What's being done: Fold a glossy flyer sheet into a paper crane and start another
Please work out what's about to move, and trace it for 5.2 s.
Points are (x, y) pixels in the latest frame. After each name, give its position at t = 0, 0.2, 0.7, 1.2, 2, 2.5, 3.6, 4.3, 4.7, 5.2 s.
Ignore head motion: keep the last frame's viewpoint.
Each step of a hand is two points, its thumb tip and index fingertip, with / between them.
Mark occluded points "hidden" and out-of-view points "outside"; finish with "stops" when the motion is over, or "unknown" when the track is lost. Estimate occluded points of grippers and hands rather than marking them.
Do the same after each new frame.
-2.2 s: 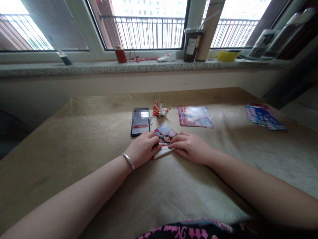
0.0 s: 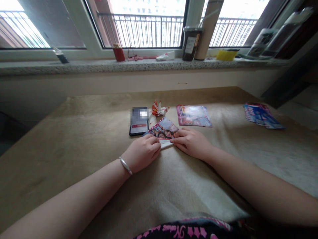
left hand: (161, 149)/(160, 149) (161, 149)/(161, 148) (163, 150)/(163, 147) (164, 153)/(166, 143) (167, 160)/(171, 145) (167, 161)/(171, 145) (167, 162)/(171, 149) stops
right hand: (174, 144)/(171, 143) (174, 144)/(171, 143) (174, 144)/(171, 143) (174, 144)/(171, 143) (176, 145)/(175, 145) (176, 146)/(174, 146) (180, 145)/(181, 147) (186, 142)/(186, 147) (188, 141)/(189, 145) (193, 141)/(191, 144)

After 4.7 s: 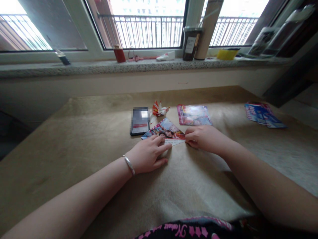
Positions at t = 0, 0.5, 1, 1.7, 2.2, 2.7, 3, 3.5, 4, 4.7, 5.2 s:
left hand: (168, 160)/(172, 148) (168, 161)/(171, 148) (168, 161)/(171, 148) (168, 159)/(172, 146) (169, 156)/(174, 145) (169, 155)/(173, 146) (166, 153)/(171, 148) (164, 152)/(168, 149) (161, 150)/(165, 151) (158, 151)/(161, 154) (157, 152)/(159, 155)
right hand: (190, 140)/(190, 144) (194, 139)/(192, 143) (196, 137)/(197, 140) (180, 145)/(179, 147) (177, 145)/(174, 147) (177, 145)/(176, 147) (177, 145)/(176, 147) stops

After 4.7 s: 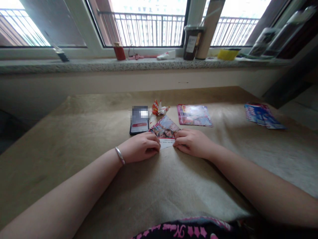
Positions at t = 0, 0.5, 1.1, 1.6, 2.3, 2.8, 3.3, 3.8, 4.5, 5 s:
partly folded glossy flyer sheet: (165, 133) (165, 133) (166, 133) (165, 132) (165, 132) (165, 133) (167, 133) (167, 134) (173, 142) (179, 147)
left hand: (157, 150)/(160, 153) (155, 151)/(157, 155) (155, 151)/(156, 152) (159, 149)/(163, 147) (163, 148)/(167, 142) (162, 147)/(165, 145) (162, 147)/(163, 147) (163, 150)/(169, 143) (164, 156)/(173, 156) (164, 151)/(170, 153)
right hand: (178, 146)/(176, 147) (178, 146)/(176, 148) (179, 146)/(176, 147) (178, 143)/(176, 143) (174, 146)/(168, 143) (181, 142)/(178, 145) (188, 139)/(184, 145) (190, 135)/(186, 138) (182, 140)/(174, 128) (183, 136)/(178, 129)

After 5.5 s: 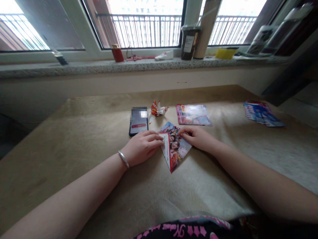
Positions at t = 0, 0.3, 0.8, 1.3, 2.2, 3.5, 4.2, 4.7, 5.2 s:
partly folded glossy flyer sheet: (174, 145) (170, 144) (169, 139) (170, 138) (174, 139) (175, 142) (175, 138) stops
left hand: (159, 146)/(165, 145) (163, 158)/(171, 147) (164, 160)/(171, 144) (162, 157)/(171, 145) (162, 153)/(170, 147) (163, 155)/(169, 154) (164, 153)/(166, 154) (166, 154)/(168, 149) (165, 153)/(171, 150)
right hand: (181, 135)/(177, 138) (179, 135)/(173, 135) (177, 137)/(171, 133) (181, 153)/(173, 142) (189, 147)/(183, 149) (178, 139)/(180, 142) (177, 132)/(178, 133) (177, 136)/(181, 138) (178, 134)/(179, 136)

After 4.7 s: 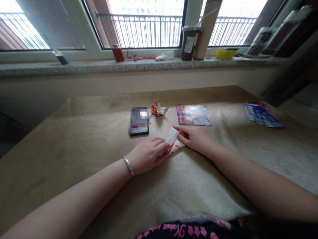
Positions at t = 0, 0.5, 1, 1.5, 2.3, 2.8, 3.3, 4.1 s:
right hand: (178, 136)/(182, 138) (179, 135)/(180, 137) (178, 132)/(180, 134) (180, 132)/(181, 134) (174, 141)/(173, 139) (173, 143)/(175, 142) stops

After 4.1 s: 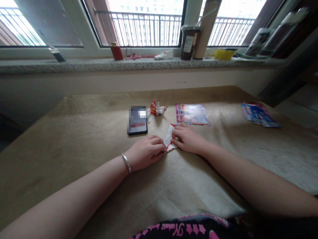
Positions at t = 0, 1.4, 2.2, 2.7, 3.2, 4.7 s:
left hand: (165, 153)/(167, 154) (159, 158)/(165, 160) (159, 154)/(162, 154) (156, 148)/(159, 149) (155, 151)/(160, 149) (158, 151)/(159, 150)
right hand: (172, 141)/(175, 141) (171, 141)/(175, 142) (170, 150)/(171, 149) (168, 147)/(168, 148) (167, 142)/(171, 141) (167, 141)/(171, 139)

